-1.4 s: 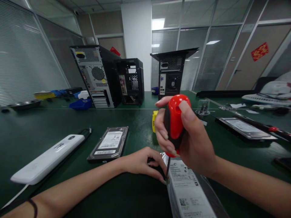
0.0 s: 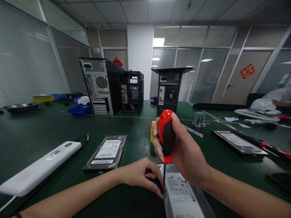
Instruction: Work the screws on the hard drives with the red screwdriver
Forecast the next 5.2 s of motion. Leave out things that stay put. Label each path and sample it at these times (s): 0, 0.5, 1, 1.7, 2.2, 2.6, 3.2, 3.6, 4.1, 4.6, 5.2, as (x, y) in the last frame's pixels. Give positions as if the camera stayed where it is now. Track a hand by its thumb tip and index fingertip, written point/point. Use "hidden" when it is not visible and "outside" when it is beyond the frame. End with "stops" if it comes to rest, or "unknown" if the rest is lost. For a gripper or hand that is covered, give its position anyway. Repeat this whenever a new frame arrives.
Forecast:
left hand: (162, 205)/(166, 193) (163, 202)/(165, 193) (163, 201)/(164, 193) (161, 201)/(164, 193) (161, 200)/(164, 193) (162, 200)/(164, 194) (161, 200)/(164, 192) (162, 198)/(166, 192) stops
right hand: (173, 115)/(157, 126) (175, 113)/(154, 126) (167, 123)/(160, 129) (178, 116)/(151, 125) (179, 117)/(150, 126) (182, 117)/(152, 127) (180, 117)/(151, 126) (181, 118)/(152, 126) (180, 117)/(151, 127) (180, 118)/(152, 126) (183, 117)/(154, 127)

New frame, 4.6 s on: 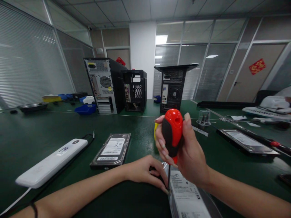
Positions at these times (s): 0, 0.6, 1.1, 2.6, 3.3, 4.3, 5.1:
left hand: (167, 194)/(169, 190) (167, 194)/(170, 189) (167, 194)/(170, 190) (166, 196)/(171, 188) (166, 194)/(170, 185) (166, 200)/(170, 188) (164, 200)/(171, 190)
right hand: (185, 115)/(156, 124) (189, 115)/(158, 124) (186, 114)/(157, 124) (190, 116)/(158, 124) (189, 114)/(159, 124) (189, 114)/(159, 122) (179, 123)/(167, 127)

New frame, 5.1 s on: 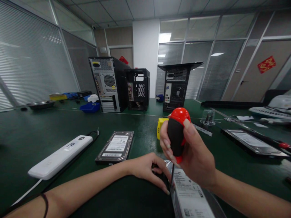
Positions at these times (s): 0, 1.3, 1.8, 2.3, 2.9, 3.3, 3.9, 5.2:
red and black screwdriver: (178, 140) (175, 141) (173, 140) (183, 138) (180, 141) (181, 139) (182, 140) (177, 137)
left hand: (168, 196)/(174, 187) (170, 197)/(175, 186) (170, 196)/(173, 185) (169, 193)/(172, 186) (169, 195)/(172, 187) (170, 192)/(172, 187) (169, 195)/(172, 187) (170, 191)/(172, 186)
right hand: (185, 120)/(171, 125) (170, 132)/(162, 123) (180, 121)/(161, 121) (199, 110)/(176, 115) (180, 119)/(174, 120) (192, 113)/(171, 117) (191, 116)/(175, 116) (181, 116)/(176, 113)

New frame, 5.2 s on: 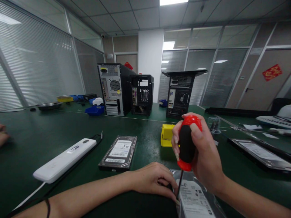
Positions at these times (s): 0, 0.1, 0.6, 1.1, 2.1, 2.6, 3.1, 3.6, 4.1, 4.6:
red and black screwdriver: (187, 148) (189, 148) (192, 150) (191, 151) (188, 153) (188, 152) (186, 156) (189, 152) stops
left hand: (176, 204)/(178, 199) (176, 204)/(178, 199) (179, 209)/(178, 201) (176, 210)/(178, 201) (176, 209)/(179, 199) (176, 211)/(178, 200) (176, 209)/(178, 197) (176, 212)/(179, 200) stops
right hand: (191, 126)/(185, 122) (191, 127)/(186, 123) (206, 120)/(181, 126) (204, 122)/(179, 128) (184, 133)/(178, 129) (186, 129)/(183, 128) (190, 136)/(180, 131) (196, 126)/(178, 128) stops

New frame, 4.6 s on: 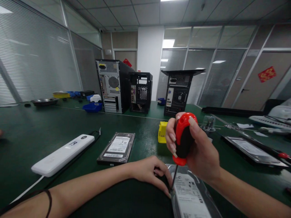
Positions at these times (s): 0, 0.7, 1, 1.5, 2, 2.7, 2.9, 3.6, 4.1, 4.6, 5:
red and black screwdriver: (183, 144) (182, 145) (187, 147) (186, 144) (189, 147) (187, 146) (188, 146) (189, 147) (185, 145) (187, 145) (184, 146)
right hand: (190, 120)/(175, 124) (197, 115)/(182, 121) (184, 127)/(185, 129) (187, 120)/(181, 126) (194, 124)/(184, 126) (181, 123)/(181, 122) (184, 122)/(183, 122) (183, 124)/(185, 123) (188, 121)/(180, 122) (180, 125)/(183, 120) (189, 124)/(175, 121)

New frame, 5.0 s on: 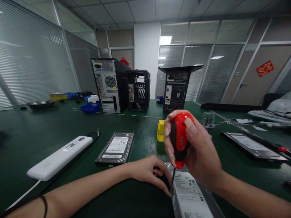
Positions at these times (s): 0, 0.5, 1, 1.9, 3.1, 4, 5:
red and black screwdriver: (181, 145) (182, 144) (180, 146) (182, 144) (177, 151) (177, 145) (180, 142)
right hand: (185, 121)/(171, 120) (187, 120)/(173, 119) (189, 118)/(172, 117) (190, 117)/(175, 117) (166, 132)/(177, 127) (188, 113)/(171, 123) (176, 119)/(176, 120)

